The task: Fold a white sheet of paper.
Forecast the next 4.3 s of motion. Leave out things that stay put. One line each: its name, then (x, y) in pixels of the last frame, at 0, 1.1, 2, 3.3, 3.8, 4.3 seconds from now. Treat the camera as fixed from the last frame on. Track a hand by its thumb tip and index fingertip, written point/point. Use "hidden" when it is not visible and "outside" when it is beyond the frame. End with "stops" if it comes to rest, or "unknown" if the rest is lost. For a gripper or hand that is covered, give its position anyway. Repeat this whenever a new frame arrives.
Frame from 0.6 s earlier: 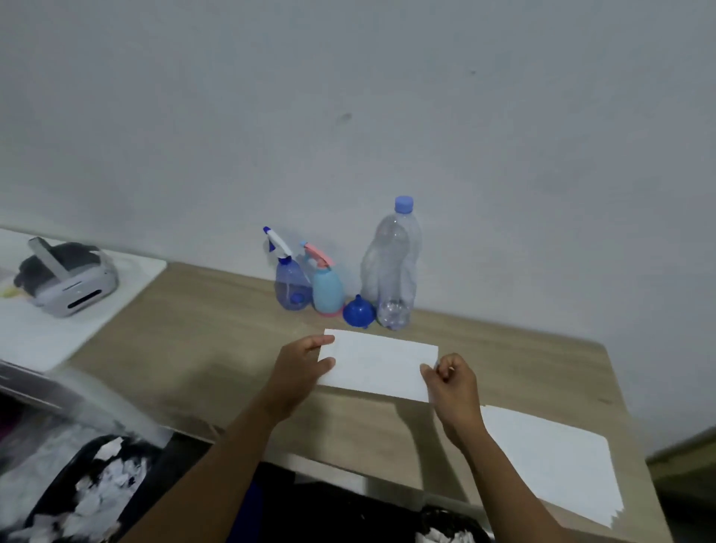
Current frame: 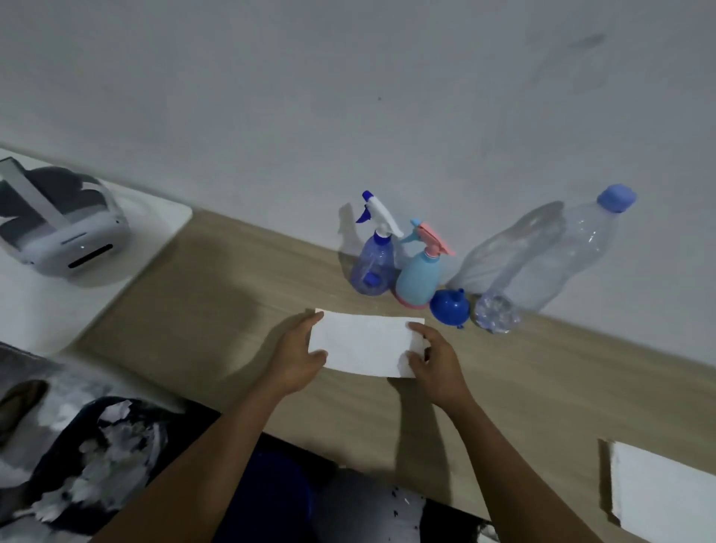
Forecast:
folded white paper towel: (367, 345) (351, 326) (508, 376) (490, 492) (387, 430) (345, 349)
left hand: (319, 356)/(318, 317) (340, 340)/(332, 311) (496, 386)/(492, 350) (474, 508)/(457, 465) (372, 445)/(362, 406) (335, 363)/(328, 326)
right hand: (411, 356)/(410, 326) (357, 333)/(370, 307) (517, 385)/(530, 359) (512, 507)/(514, 475) (396, 445)/(409, 411) (352, 360)/(366, 327)

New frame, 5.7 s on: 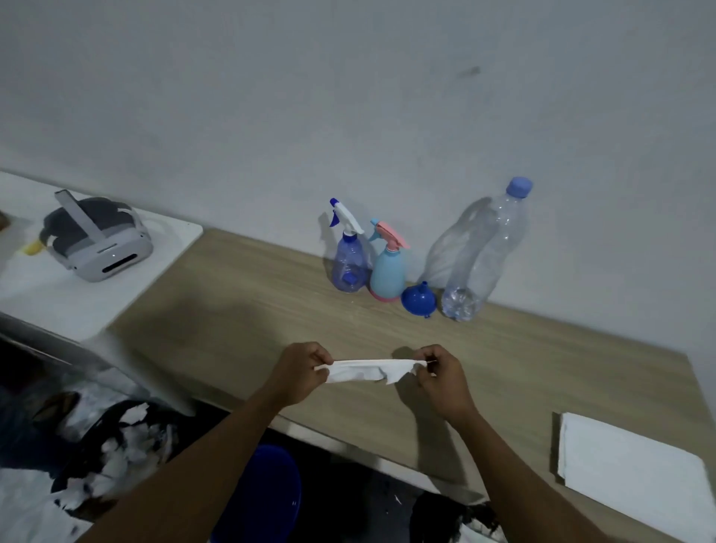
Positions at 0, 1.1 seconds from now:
folded white paper towel: (374, 371) outside
left hand: (321, 376)/(328, 369) outside
right hand: (420, 369)/(416, 365) outside

